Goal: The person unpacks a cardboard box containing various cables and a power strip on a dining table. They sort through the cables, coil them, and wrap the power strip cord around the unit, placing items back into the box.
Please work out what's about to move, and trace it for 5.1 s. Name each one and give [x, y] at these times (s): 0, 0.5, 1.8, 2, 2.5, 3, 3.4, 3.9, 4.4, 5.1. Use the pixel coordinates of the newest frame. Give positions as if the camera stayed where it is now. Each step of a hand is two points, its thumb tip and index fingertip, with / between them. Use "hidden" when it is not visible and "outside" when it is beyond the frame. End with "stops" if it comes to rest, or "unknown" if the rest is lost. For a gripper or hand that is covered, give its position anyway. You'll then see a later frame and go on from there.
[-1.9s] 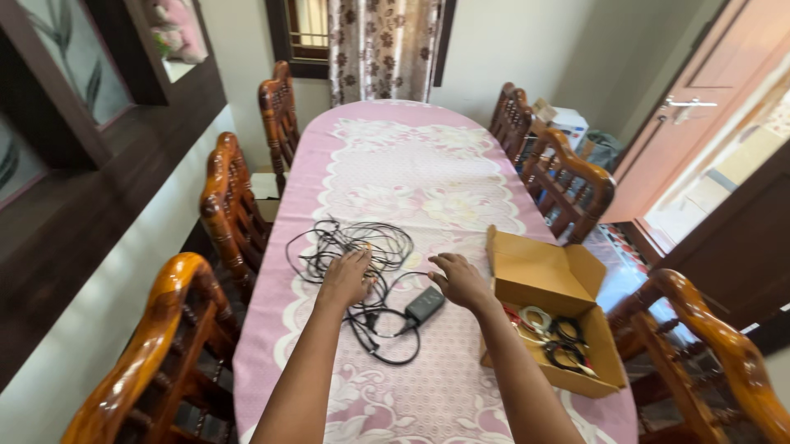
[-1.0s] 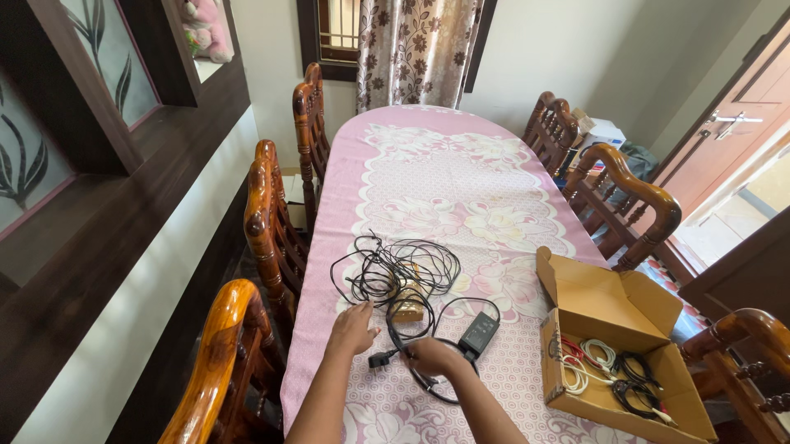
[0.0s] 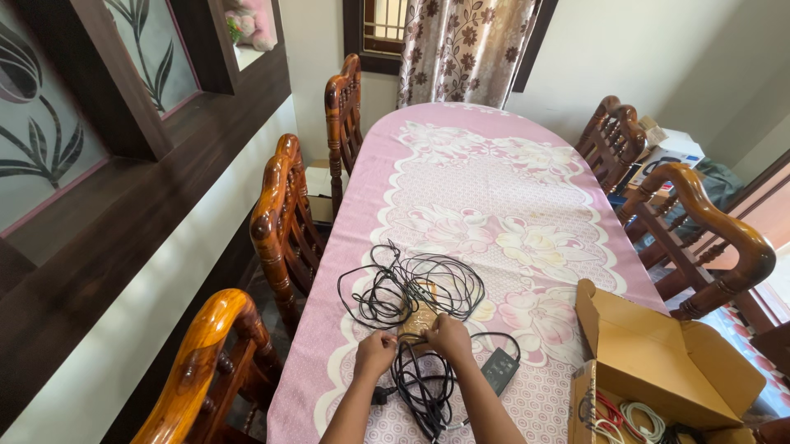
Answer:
brown taped power strip with black cord: [417, 324] [417, 320] [468, 319] [494, 334] [519, 356] [501, 343] [451, 347] [456, 316] [497, 328] [488, 321]
left hand: [394, 339]/[391, 339] [400, 331]/[406, 338] [463, 300]/[447, 255] [457, 285]/[441, 249] [482, 322]/[463, 292] [464, 309]/[453, 310] [423, 277]/[443, 286] [412, 287]/[419, 281] [449, 308]/[446, 299] [458, 297]/[446, 296]
right hand: [423, 332]/[437, 329] [419, 329]/[437, 322] [482, 344]/[498, 282] [507, 343]/[546, 277] [550, 325]/[561, 290] [527, 314]/[504, 304] [503, 328]/[478, 314] [466, 349]/[471, 352] [521, 331]/[527, 360] [474, 348]/[463, 343]

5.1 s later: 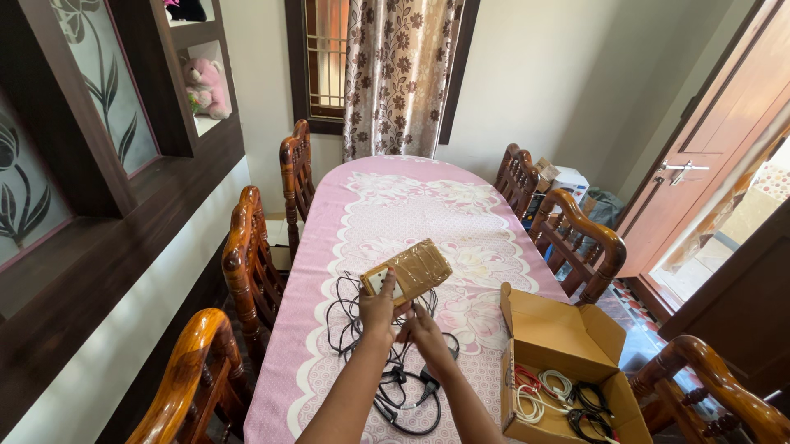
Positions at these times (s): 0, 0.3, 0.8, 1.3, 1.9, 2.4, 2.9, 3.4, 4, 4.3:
brown taped power strip with black cord: [406, 274] [394, 275] [393, 286] [396, 310] [397, 314] [400, 309] [394, 312] [403, 320] [407, 284] [403, 281]
left hand: [391, 272]/[385, 278] [391, 272]/[370, 276] [398, 290]/[367, 280] [404, 327]/[370, 281] [394, 329]/[374, 276] [399, 325]/[376, 258] [398, 308]/[378, 281] [399, 306]/[387, 283] [396, 278]/[386, 273] [397, 274]/[389, 271]
right hand: [408, 311]/[401, 312] [398, 326]/[399, 341] [412, 320]/[411, 327] [411, 313]/[415, 308] [411, 316]/[411, 292] [411, 310]/[411, 291] [412, 303]/[410, 300] [422, 288]/[423, 297] [414, 298]/[412, 306] [407, 307]/[402, 311]

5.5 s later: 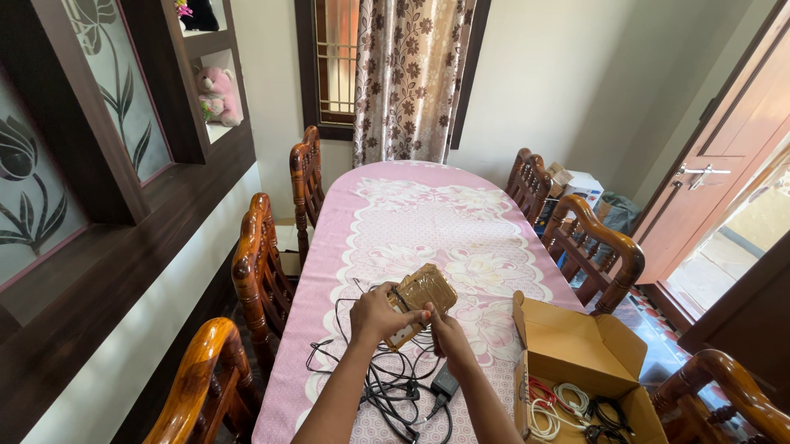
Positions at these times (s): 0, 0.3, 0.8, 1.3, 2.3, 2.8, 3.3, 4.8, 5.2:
brown taped power strip with black cord: [415, 305] [402, 289] [398, 284] [412, 334] [424, 342] [426, 338] [420, 316] [408, 297] [400, 333]
left hand: [430, 317]/[391, 290] [418, 302]/[379, 281] [407, 311]/[384, 267] [401, 357]/[410, 311] [424, 345]/[421, 313] [428, 337]/[413, 291] [423, 310]/[409, 296] [409, 319]/[394, 281] [400, 350]/[390, 319]
right hand: [431, 305]/[430, 329] [415, 329]/[419, 340] [417, 347]/[416, 355] [426, 327]/[430, 326] [431, 316]/[428, 314] [432, 331]/[431, 312] [426, 326]/[425, 336] [416, 324]/[421, 324] [413, 343]/[409, 301]

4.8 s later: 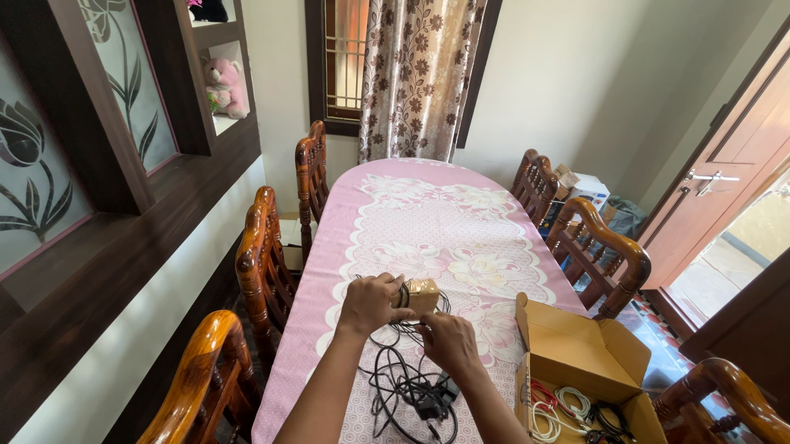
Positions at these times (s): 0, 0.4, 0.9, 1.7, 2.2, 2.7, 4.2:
brown taped power strip with black cord: [413, 297] [405, 333] [410, 302] [404, 323] [381, 295] [351, 273] [330, 278]
black power adapter with cable: [447, 388] [447, 388] [447, 388] [447, 388] [447, 388] [453, 360] [453, 348]
left hand: [414, 319]/[400, 280] [404, 350]/[394, 319] [409, 319]/[356, 269] [417, 331]/[395, 302] [391, 294]/[372, 285] [360, 265]/[334, 269] [340, 270]/[310, 277]
right hand: [420, 324]/[426, 325] [417, 343]/[414, 301] [423, 319]/[430, 299] [418, 327]/[430, 343] [421, 343]/[417, 330] [413, 350]/[413, 336] [432, 339]/[428, 326]

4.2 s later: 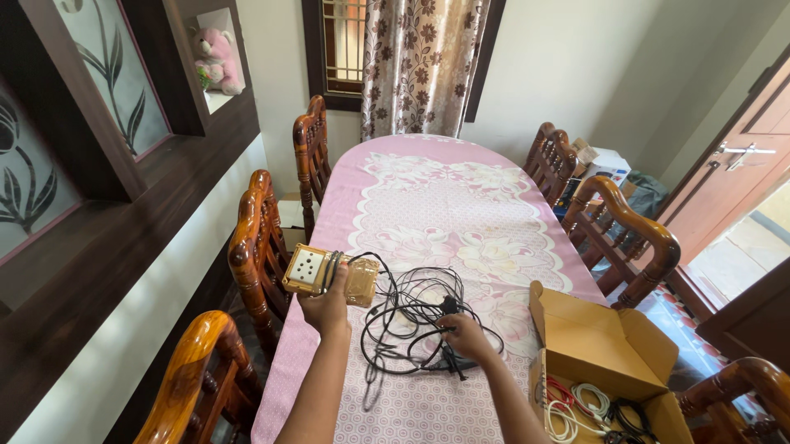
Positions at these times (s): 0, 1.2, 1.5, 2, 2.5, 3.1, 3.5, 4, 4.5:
brown taped power strip with black cord: [331, 275] [293, 287] [319, 295] [370, 305] [402, 312] [403, 300] [414, 295] [423, 308] [390, 283]
left hand: [341, 267]/[308, 273] [302, 279]/[270, 284] [332, 285]/[298, 293] [387, 302]/[354, 300] [403, 304]/[395, 298] [387, 293]/[387, 299] [406, 296]/[400, 298] [414, 295]/[404, 301] [378, 279]/[369, 294]
right hand: [442, 336]/[438, 321] [488, 106]/[474, 115] [454, 267]/[452, 270] [408, 298]/[412, 303] [433, 295]/[424, 299] [422, 324]/[423, 308] [433, 319]/[431, 313] [453, 312]/[455, 320] [422, 325]/[431, 329]

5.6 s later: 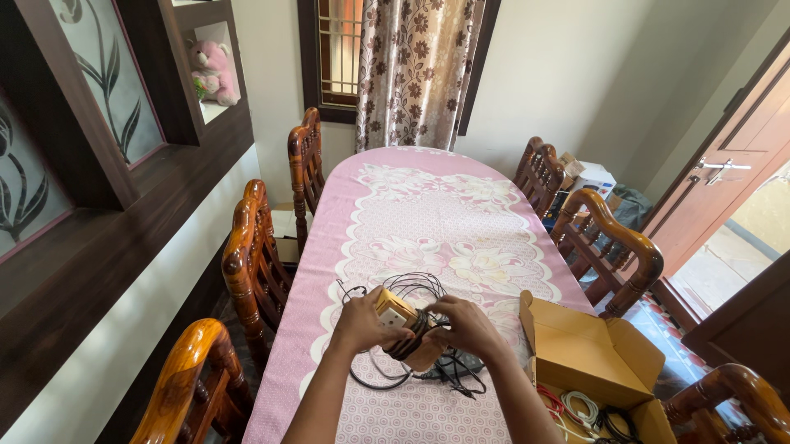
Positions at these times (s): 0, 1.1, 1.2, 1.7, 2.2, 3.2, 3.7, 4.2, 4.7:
brown taped power strip with black cord: [406, 329] [403, 335] [404, 338] [385, 324] [363, 314] [301, 310] [338, 304] [344, 305] [386, 319]
left hand: [412, 338]/[378, 285] [421, 340]/[390, 310] [420, 347]/[390, 309] [396, 320]/[383, 307] [371, 304]/[350, 299] [319, 304]/[261, 307] [353, 300]/[311, 293] [363, 303]/[316, 296] [386, 311]/[387, 299]
right hand: [425, 337]/[423, 310] [425, 337]/[428, 331] [426, 343]/[427, 337] [438, 326]/[448, 299] [453, 343]/[404, 344] [516, 326]/[507, 341] [450, 330]/[443, 300] [409, 335]/[407, 330] [425, 338]/[419, 327]

